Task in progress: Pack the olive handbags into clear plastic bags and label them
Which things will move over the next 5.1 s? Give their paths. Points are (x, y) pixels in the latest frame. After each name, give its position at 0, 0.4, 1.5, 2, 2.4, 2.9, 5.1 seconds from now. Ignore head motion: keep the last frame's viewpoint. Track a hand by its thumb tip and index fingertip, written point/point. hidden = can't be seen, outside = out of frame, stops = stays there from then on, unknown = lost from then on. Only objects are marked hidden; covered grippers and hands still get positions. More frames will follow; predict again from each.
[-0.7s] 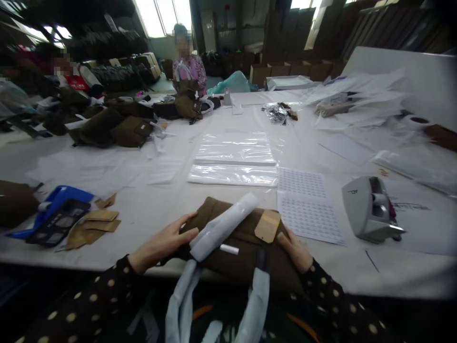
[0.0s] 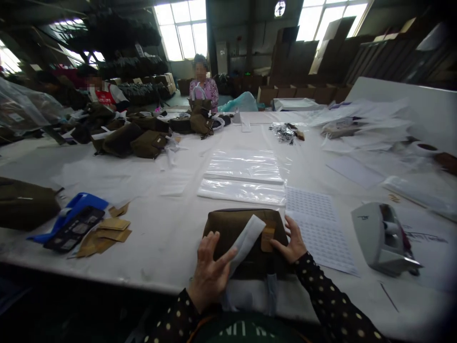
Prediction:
left hand: (227, 262)/(234, 246) (242, 247)/(244, 236) (235, 240)/(235, 229) (234, 234)/(233, 221) (235, 231)/(234, 212) (225, 226)/(224, 208) (170, 179)/(169, 176)
right hand: (273, 239)/(283, 217) (271, 237)/(261, 214) (259, 226)/(262, 222) (263, 223)/(258, 204) (254, 231)/(252, 211) (255, 232)/(256, 210) unknown

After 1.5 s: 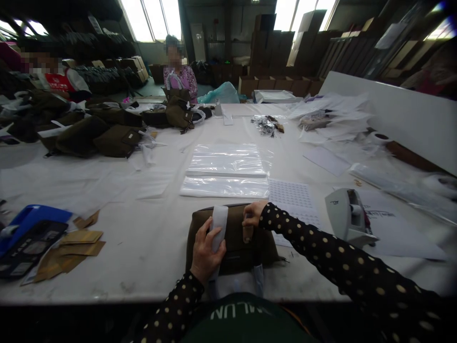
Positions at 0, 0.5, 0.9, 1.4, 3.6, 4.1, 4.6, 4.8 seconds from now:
olive handbag with wrapped handles: (232, 240) (233, 239) (230, 241) (233, 240) hidden hidden hidden (227, 224)
white paper sheet: (169, 154) (169, 154) (169, 154) (169, 154) (169, 154) (164, 153) (150, 142) (110, 135)
left hand: (221, 241)/(221, 230) (220, 235)/(218, 222) (221, 231)/(218, 213) (210, 229)/(208, 210) (147, 182)/(146, 178) (167, 165)/(164, 161) (146, 150)/(151, 150) (126, 156)/(126, 155)
right hand: (244, 224)/(247, 220) (248, 220)/(243, 201) (240, 228)/(237, 209) (241, 230)/(241, 208) unknown

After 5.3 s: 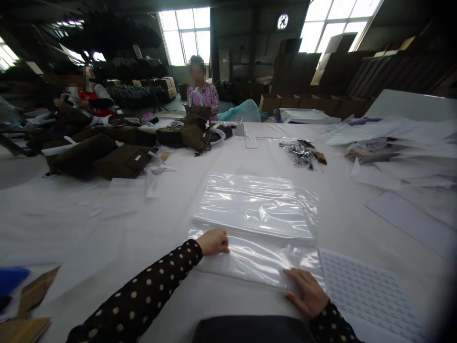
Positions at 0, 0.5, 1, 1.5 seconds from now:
left hand: (229, 251)/(227, 249) (230, 244)/(225, 249) (226, 260)/(221, 261) (227, 233)/(223, 236)
right hand: (286, 288)/(284, 272) (287, 278)/(285, 272) (293, 272)/(291, 271) (286, 249)/(286, 252)

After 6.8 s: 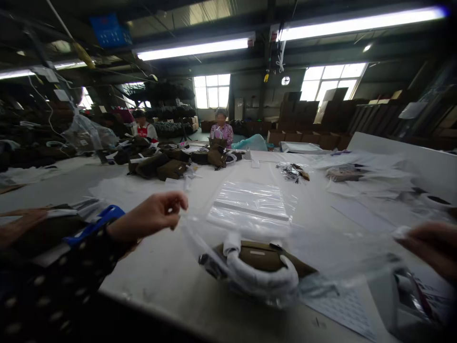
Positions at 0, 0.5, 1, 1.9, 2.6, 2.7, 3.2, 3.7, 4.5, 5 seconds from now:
olive handbag with wrapped handles: (253, 267) (261, 250) (264, 246) (254, 226) (252, 232) stops
clear plastic bag: (278, 262) (272, 228) (263, 229) (258, 247) (245, 276) (254, 241) stops
left hand: (181, 220)/(183, 213) (195, 191)/(210, 182) (214, 214)/(215, 205) (207, 238)/(206, 240) (212, 247)/(216, 248) (247, 245)/(249, 249) (332, 257)/(325, 250) (355, 270)/(358, 269) (361, 272)/(365, 272) (358, 272)/(362, 270)

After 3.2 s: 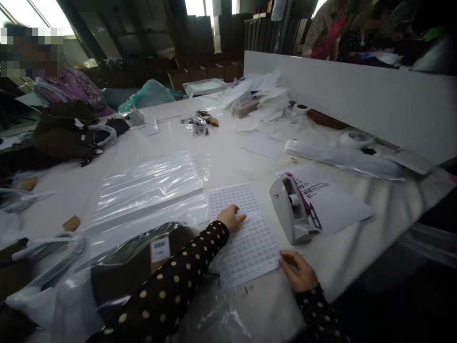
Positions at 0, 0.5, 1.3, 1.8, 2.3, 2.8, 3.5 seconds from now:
olive handbag with wrapped handles: (136, 272) (136, 272) (136, 272) (136, 272) (136, 272) (136, 311) (144, 285)
clear plastic bag: (146, 291) (146, 291) (146, 291) (146, 291) (146, 291) outside (135, 298)
small label sticker: hidden hidden (273, 224) (271, 224) (249, 229) (90, 281) (102, 267)
left hand: (245, 217)/(240, 211) (264, 219)/(266, 213) (267, 226)/(270, 217) (265, 226)/(268, 217) (231, 246)/(238, 234) outside/(67, 332) (90, 317)/(87, 302)
right hand: (282, 259)/(281, 255) (276, 225)/(277, 222) (276, 229)/(273, 231) (274, 230)/(271, 231) (259, 227)/(258, 230) (76, 292)/(107, 276) (103, 267)/(105, 267)

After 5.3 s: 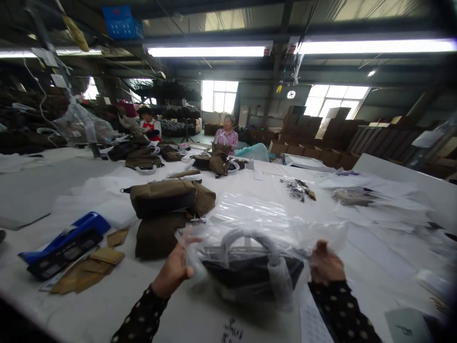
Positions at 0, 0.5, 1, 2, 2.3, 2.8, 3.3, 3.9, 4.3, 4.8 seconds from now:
olive handbag with wrapped handles: (250, 272) (272, 285) (274, 287) (267, 222) (256, 271) (256, 271) (256, 271) (257, 285) (261, 281) (258, 278)
clear plastic bag: (253, 259) (272, 274) (279, 276) (268, 238) (258, 298) (251, 301) (252, 318) (256, 324) (245, 306) (244, 295)
left hand: (180, 273)/(185, 229) (200, 211)/(204, 210) (227, 220)/(220, 219) (220, 217)/(220, 227) (211, 304)/(213, 308) (197, 336)/(196, 336) (242, 284)/(239, 285) (249, 318)/(247, 295) (253, 316)/(250, 290) (248, 315)/(246, 288)

